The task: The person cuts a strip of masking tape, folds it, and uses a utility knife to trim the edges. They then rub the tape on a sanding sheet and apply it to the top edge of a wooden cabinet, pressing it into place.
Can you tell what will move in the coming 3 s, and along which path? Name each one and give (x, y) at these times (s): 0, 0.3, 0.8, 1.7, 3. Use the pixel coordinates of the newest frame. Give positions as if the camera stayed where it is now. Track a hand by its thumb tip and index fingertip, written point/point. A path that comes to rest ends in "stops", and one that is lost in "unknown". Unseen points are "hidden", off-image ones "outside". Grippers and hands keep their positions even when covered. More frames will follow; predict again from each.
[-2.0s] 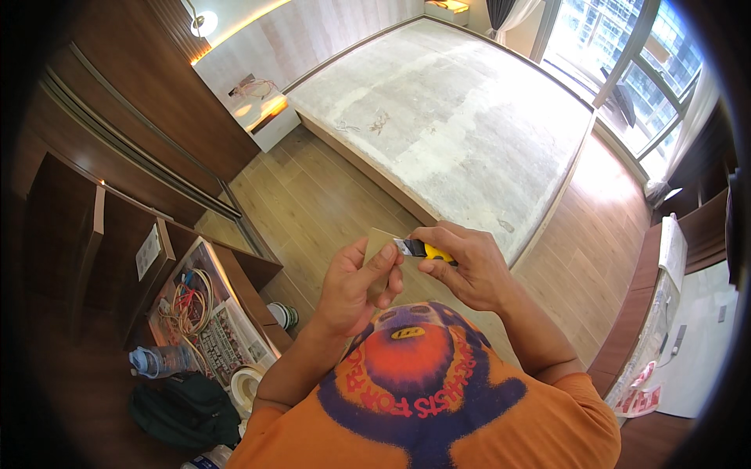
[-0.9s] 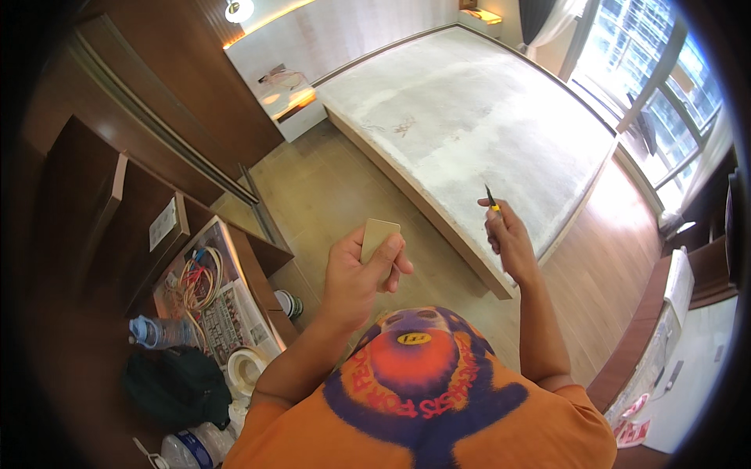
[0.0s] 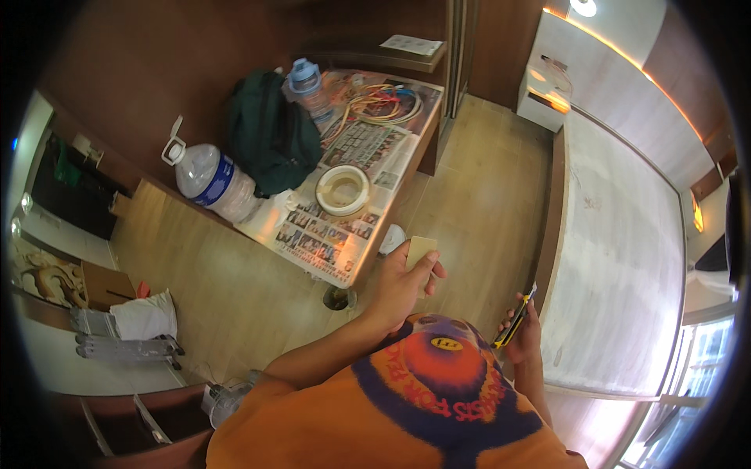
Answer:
small tan rectangular strip: (420, 256) (317, 265) (240, 330) (199, 439) hidden
yellow and black utility knife: (514, 321) (459, 293) (344, 241) (347, 212) (393, 232)
left hand: (434, 254)/(435, 256) (328, 262)/(332, 263) (240, 322)/(244, 318) (197, 436)/(200, 431) (203, 373)/(204, 374)
right hand: (526, 302)/(512, 297) (454, 284)/(456, 265) (336, 251)/(332, 227) (348, 208)/(343, 210) (387, 241)/(395, 238)

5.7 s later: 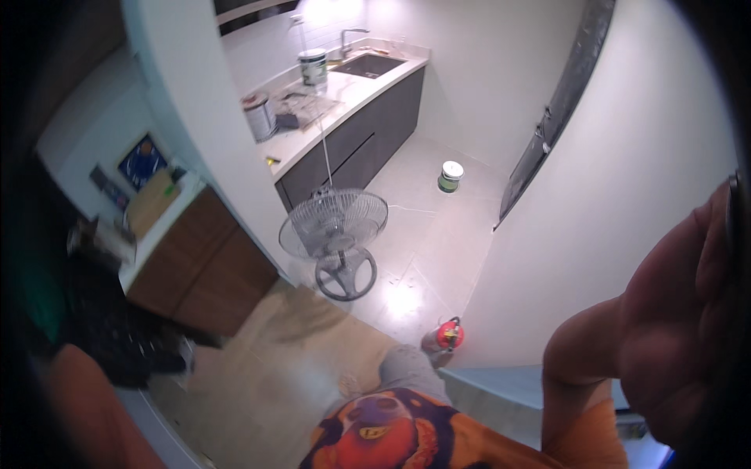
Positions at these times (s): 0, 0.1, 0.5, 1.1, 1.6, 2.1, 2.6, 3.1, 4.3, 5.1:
small tan rectangular strip: hidden hidden (497, 200) (492, 288) (446, 233) (540, 455) hidden hidden hidden hidden
black sanding sheet: (286, 121) (286, 121) (286, 121) (285, 116) (427, 213) (539, 436) outside hidden hidden hidden
right hand: (626, 342)/(672, 278) (631, 230)/(644, 160) (485, 199)/(486, 198) (486, 287)/(488, 286) (446, 224)/(443, 223) (543, 449)/(540, 453) unknown

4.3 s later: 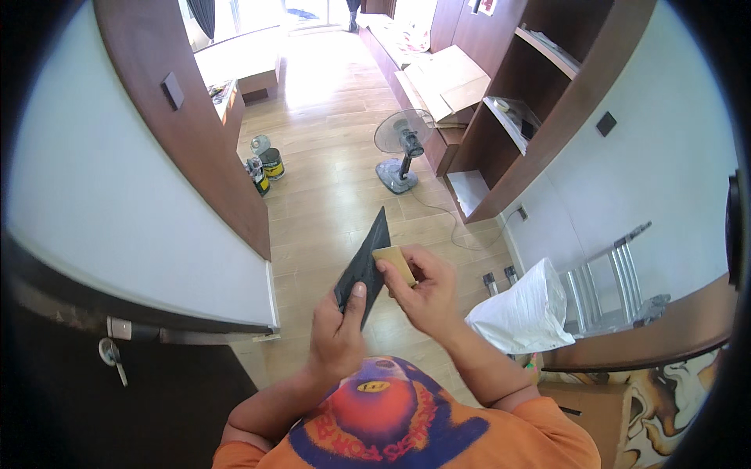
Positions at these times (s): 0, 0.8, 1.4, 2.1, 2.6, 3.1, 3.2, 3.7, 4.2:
small tan rectangular strip: (394, 265) (351, 52) (315, 27) (300, 6) (298, 5) outside outside outside outside
black sanding sheet: (365, 270) (322, 50) (304, 15) (291, 1) (281, 6) (263, 5) (261, 3) outside outside
left hand: (360, 283)/(371, 262) (316, 56)/(322, 57) (304, 21)/(308, 23) (290, 4)/(296, 6) (280, 8)/(282, 11) (259, 7)/(260, 8) (257, 5)/(259, 6) outside (252, 0)/(251, 1)
right hand: (375, 274)/(378, 271) (351, 47)/(346, 48) (311, 27)/(315, 32) (298, 4)/(298, 7) (296, 5)/(298, 8) outside/(275, 0) outside outside/(263, 1) outside/(255, 1)

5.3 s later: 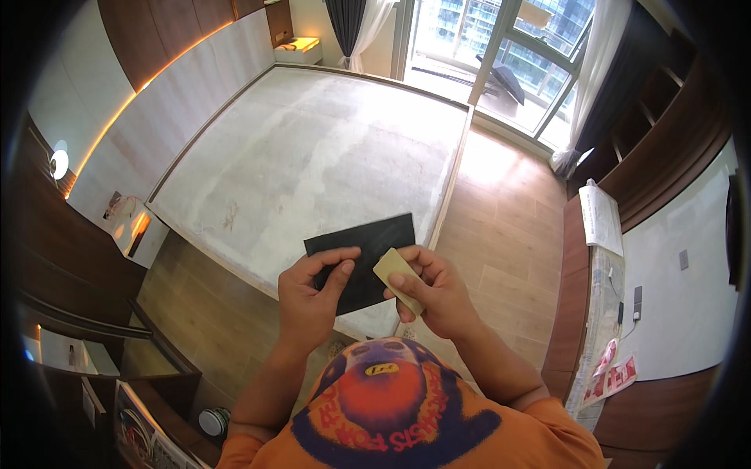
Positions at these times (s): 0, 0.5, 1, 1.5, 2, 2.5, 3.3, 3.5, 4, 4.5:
small tan rectangular strip: (399, 279) (407, 264) (399, 276) (403, 294) (391, 284) (393, 270) (415, 266) (417, 264) (416, 272) (435, 266)
black sanding sheet: (361, 260) (368, 278) (367, 284) (362, 276) (364, 276) (366, 282) (371, 284) (373, 286) (380, 284) (368, 278)
left hand: (354, 266)/(351, 241) (364, 275)/(369, 266) (366, 290)/(382, 281) (356, 286)/(369, 276) (359, 284)/(371, 275) (364, 285)/(373, 273) (361, 283)/(380, 274) (364, 283)/(385, 279) (377, 290)/(389, 274) (361, 282)/(374, 273)
right hand: (392, 274)/(388, 265) (396, 263)/(407, 241) (386, 276)/(392, 253) (393, 294)/(388, 273) (384, 286)/(376, 264) (383, 277)/(380, 253) (405, 269)/(407, 245) (406, 267)/(410, 242) (405, 272)/(417, 247) (421, 271)/(421, 249)

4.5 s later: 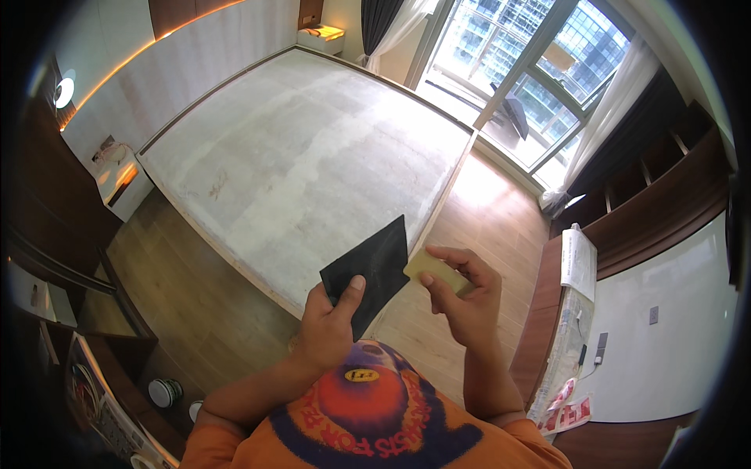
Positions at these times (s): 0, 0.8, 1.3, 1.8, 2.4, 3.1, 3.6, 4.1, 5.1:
small tan rectangular strip: (437, 273) (400, 298) (431, 262) (439, 266) (440, 266) (415, 269) (428, 265) (450, 264) (451, 269)
black sanding sheet: (367, 273) (382, 284) (377, 274) (388, 272) (377, 257) (388, 259) (392, 261) (386, 254) (398, 264)
left hand: (361, 276)/(373, 270) (370, 294)/(382, 262) (370, 278)/(390, 269) (386, 289)/(396, 272) (369, 279)/(377, 242) (378, 279)/(391, 241) (382, 281)/(396, 243) (377, 277)/(388, 238) (389, 286)/(395, 246)
right hand: (422, 276)/(425, 254) (389, 299)/(388, 287) (418, 261)/(431, 249) (404, 256)/(408, 251) (404, 261)/(409, 260) (394, 275)/(394, 271) (400, 273)/(399, 270) (417, 257)/(421, 264) (423, 254)/(422, 258)

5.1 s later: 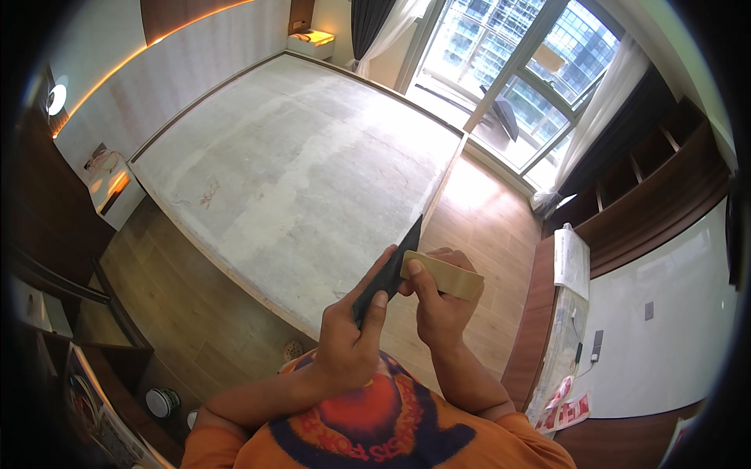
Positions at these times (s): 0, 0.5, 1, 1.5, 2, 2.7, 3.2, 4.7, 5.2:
small tan rectangular strip: (442, 276) (429, 279) (437, 266) (417, 276) (451, 241) (402, 282) (398, 295) hidden (398, 254)
black sanding sheet: (390, 272) (388, 268) (367, 265) (380, 265) (379, 282) (365, 275) (347, 264) (329, 248) (335, 253)
left hand: (381, 295)/(386, 254) (376, 293)/(383, 251) (364, 274)/(381, 266) (376, 285)/(392, 281) (373, 293)/(376, 280) (353, 279)/(363, 254) (330, 270)/(340, 248) (331, 277)/(318, 239) (336, 289)/(336, 244)
right hand: (414, 261)/(413, 265) (395, 273)/(398, 274) (411, 267)/(412, 266) (393, 269)/(401, 271) (427, 243)/(425, 243) (396, 280)/(390, 267) (410, 298)/(392, 279) (363, 273)/(355, 233) (404, 262)/(390, 239)

